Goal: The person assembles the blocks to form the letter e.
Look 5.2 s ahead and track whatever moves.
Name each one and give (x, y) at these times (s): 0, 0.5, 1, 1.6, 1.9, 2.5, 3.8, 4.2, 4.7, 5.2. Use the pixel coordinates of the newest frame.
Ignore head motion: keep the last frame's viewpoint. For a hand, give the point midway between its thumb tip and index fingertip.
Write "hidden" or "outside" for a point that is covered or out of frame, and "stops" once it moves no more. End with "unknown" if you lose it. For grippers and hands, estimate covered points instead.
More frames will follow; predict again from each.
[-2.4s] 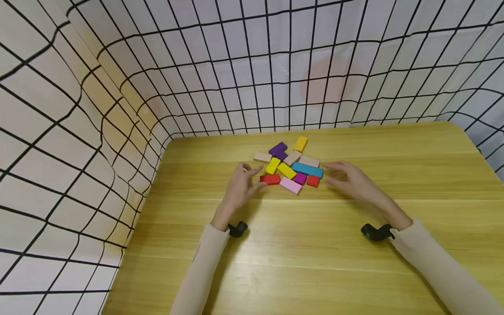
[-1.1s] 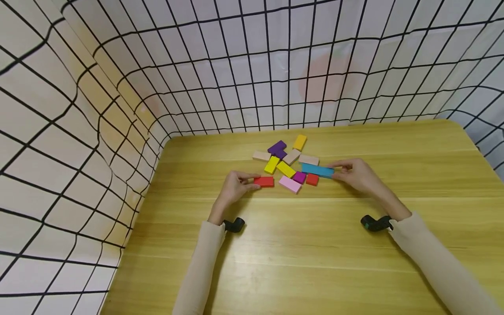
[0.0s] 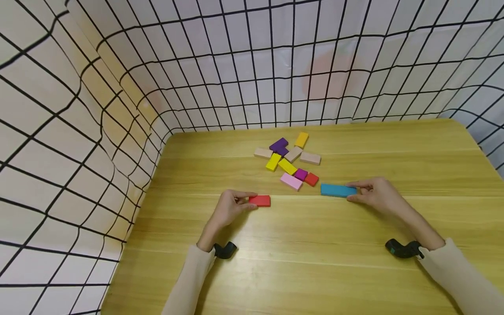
long red block: (260, 201) (274, 221) (281, 230) (281, 228) (282, 224) (282, 217) stops
long blue block: (339, 191) (316, 222) (312, 232) (311, 230) (312, 226) (311, 219) stops
left hand: (262, 200) (275, 219) (283, 229) (283, 228) (283, 223) (283, 216) (279, 202) (279, 181) (275, 162) (276, 163)
right hand: (348, 191) (326, 221) (323, 232) (322, 231) (322, 226) (321, 219) (319, 188) (309, 184) (298, 184) (300, 184)

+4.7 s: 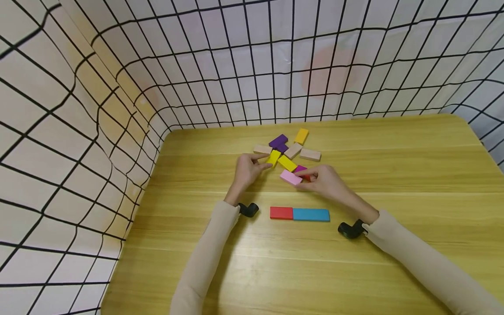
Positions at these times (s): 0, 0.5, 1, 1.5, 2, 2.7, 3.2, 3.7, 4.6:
pink block: (291, 179) (293, 178) (303, 182) (321, 186) (323, 189) (329, 196) (327, 200) stops
left hand: (274, 159) (276, 160) (272, 163) (279, 185) (297, 212) (304, 214) stops
right hand: (298, 181) (300, 181) (311, 185) (329, 190) (330, 191) (336, 199) (333, 201) (331, 202) (320, 157)

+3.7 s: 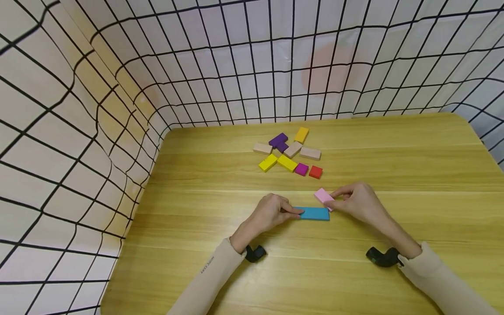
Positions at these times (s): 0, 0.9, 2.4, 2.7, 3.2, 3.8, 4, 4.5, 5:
plain wooden block: (310, 153) (310, 153) (320, 170) (311, 181) stops
right hand: (331, 201) (320, 156) (328, 172) (320, 184) (318, 183) (317, 182) (317, 183) stops

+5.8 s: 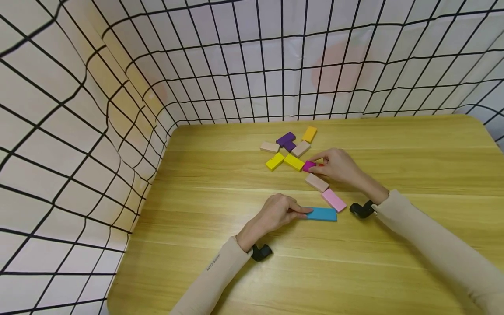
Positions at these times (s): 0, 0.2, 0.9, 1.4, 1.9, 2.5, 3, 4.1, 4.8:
small magenta block: (310, 166) (311, 162) (307, 156) stops
small red block: (324, 170) (324, 170) (323, 169) (317, 159) (319, 152) stops
right hand: (313, 165) (313, 161) (326, 174) (318, 163) (307, 159) (301, 167) (304, 170) (303, 171) (301, 167)

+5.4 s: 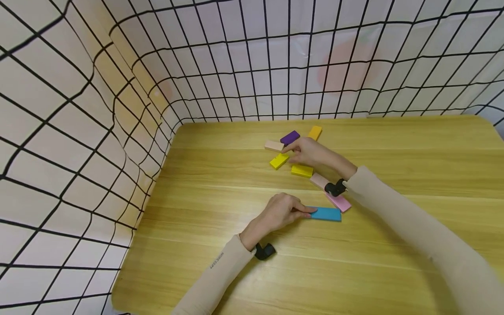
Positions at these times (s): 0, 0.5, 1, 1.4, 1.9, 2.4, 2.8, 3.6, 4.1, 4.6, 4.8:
yellow block: (279, 161) (279, 161) (277, 166) (277, 169) (279, 171) stops
left hand: (316, 212) (316, 213) (316, 213) (315, 212) (316, 212) (316, 212) (316, 213) (316, 213) (316, 212) (310, 172) (311, 156)
right hand: (288, 157) (285, 157) (283, 164) (283, 167) (285, 169) (301, 153) (319, 153) (329, 157) (333, 158) (355, 164) (368, 175)

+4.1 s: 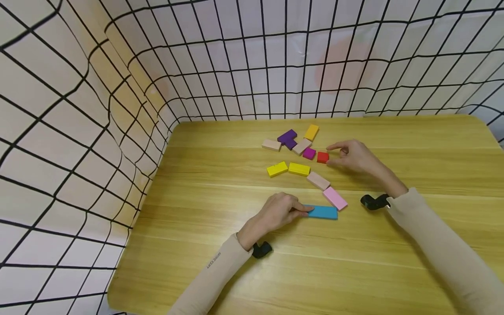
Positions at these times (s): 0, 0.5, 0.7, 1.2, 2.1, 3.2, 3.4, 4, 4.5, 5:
small magenta block: (309, 153) (309, 153) (309, 153) (311, 154) (312, 151) (313, 154) (313, 153) (311, 153) (274, 189) (264, 203)
left hand: (313, 210) (307, 171) (308, 155) (314, 151) (313, 152) (318, 153) (316, 156) (315, 158) (280, 191) (267, 205)
right hand: (330, 157) (351, 163) (364, 173) (368, 178) (340, 197) stops

